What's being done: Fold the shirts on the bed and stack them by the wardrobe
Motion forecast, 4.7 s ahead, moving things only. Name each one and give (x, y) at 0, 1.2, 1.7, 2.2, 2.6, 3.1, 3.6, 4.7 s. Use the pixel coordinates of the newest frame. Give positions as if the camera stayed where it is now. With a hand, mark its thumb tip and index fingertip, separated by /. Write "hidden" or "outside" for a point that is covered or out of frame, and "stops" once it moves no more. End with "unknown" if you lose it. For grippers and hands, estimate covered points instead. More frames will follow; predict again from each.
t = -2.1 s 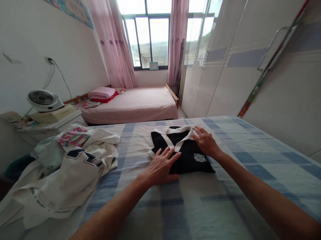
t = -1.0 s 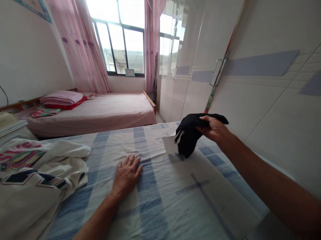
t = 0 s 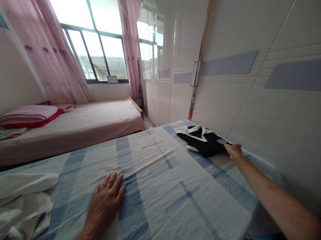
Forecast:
white T-shirt with navy IOKR lettering: (18, 220) (18, 220) (18, 220) (18, 220) (18, 220) outside (137, 205) (77, 221)
left hand: (121, 188)/(122, 175) (126, 187)/(122, 174) (127, 186)/(121, 174) (127, 185)/(122, 173) (40, 218)/(32, 195) outside (78, 168)/(90, 164) unknown

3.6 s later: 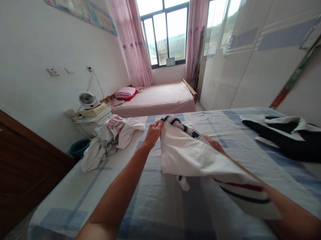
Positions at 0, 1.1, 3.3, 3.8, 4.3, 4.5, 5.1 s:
white T-shirt with navy IOKR lettering: (196, 157) (176, 138) (184, 178) (177, 172) (187, 144) (187, 144) (187, 122)
left hand: (163, 120)/(166, 121) (120, 122)/(123, 123) (129, 132)/(129, 130) (119, 127)/(116, 130) (147, 124)/(148, 121) (140, 183)/(148, 164) (131, 123)/(135, 119)

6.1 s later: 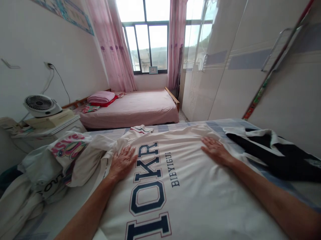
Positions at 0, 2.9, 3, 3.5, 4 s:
white T-shirt with navy IOKR lettering: (183, 187) (183, 157) (178, 128) (177, 155) (181, 156)
right hand: (202, 149)/(201, 141) (229, 110)/(227, 105) (237, 94)/(238, 88) (248, 161)/(241, 155) unknown

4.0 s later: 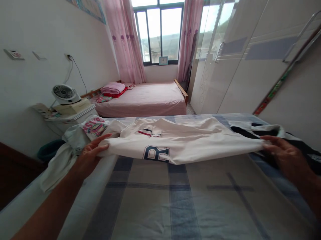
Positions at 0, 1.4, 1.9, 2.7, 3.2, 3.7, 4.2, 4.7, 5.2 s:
white T-shirt with navy IOKR lettering: (183, 141) (181, 148) (181, 148) (181, 148) (179, 146) (177, 146) (178, 148) (181, 145) (180, 145)
left hand: (112, 145)/(113, 135) (138, 159)/(140, 149) (128, 158)/(128, 148) (135, 135)/(136, 134) (137, 137)/(137, 132) (131, 134)/(133, 133) (119, 158)/(123, 159) (129, 146)/(130, 147) (125, 144)/(127, 142)

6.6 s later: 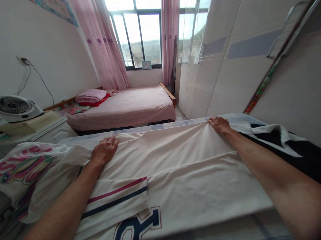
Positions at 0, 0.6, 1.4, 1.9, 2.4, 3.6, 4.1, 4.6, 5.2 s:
white T-shirt with navy IOKR lettering: (173, 177) (179, 176) (183, 181) (181, 180) (181, 180) (177, 194) (178, 192) (183, 193) (183, 193)
left hand: (117, 141)/(116, 136) (115, 130)/(113, 130) (82, 196)/(92, 191) (107, 175)/(116, 167) (93, 174)/(100, 169) (88, 198)/(99, 178) (83, 207)/(100, 189) (114, 207)/(120, 184) (100, 194)/(102, 180)
right hand: (209, 122)/(208, 124) (215, 121)/(212, 119) (255, 163)/(249, 159) (216, 152)/(210, 143) (221, 147)/(221, 139) (138, 200)/(131, 188) (146, 196)/(139, 194) (138, 213)/(131, 200) (141, 211)/(134, 200)

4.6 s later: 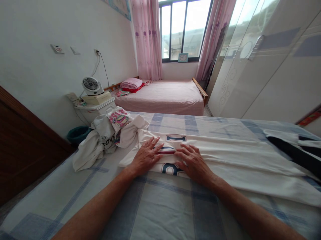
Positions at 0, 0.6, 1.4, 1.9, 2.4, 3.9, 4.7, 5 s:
white T-shirt with navy IOKR lettering: (208, 160) (208, 160) (208, 160) (216, 165) (213, 163) (245, 165) (249, 168) (247, 168)
left hand: (162, 154)/(164, 145) (154, 145)/(153, 139) (149, 148)/(148, 141) (139, 144)/(133, 152) (148, 148)/(146, 146) (226, 172)/(226, 156) (210, 136)/(206, 139) (205, 133)/(205, 132)
right hand: (178, 161)/(173, 154) (178, 162)/(174, 155) (267, 169)/(267, 161) unknown

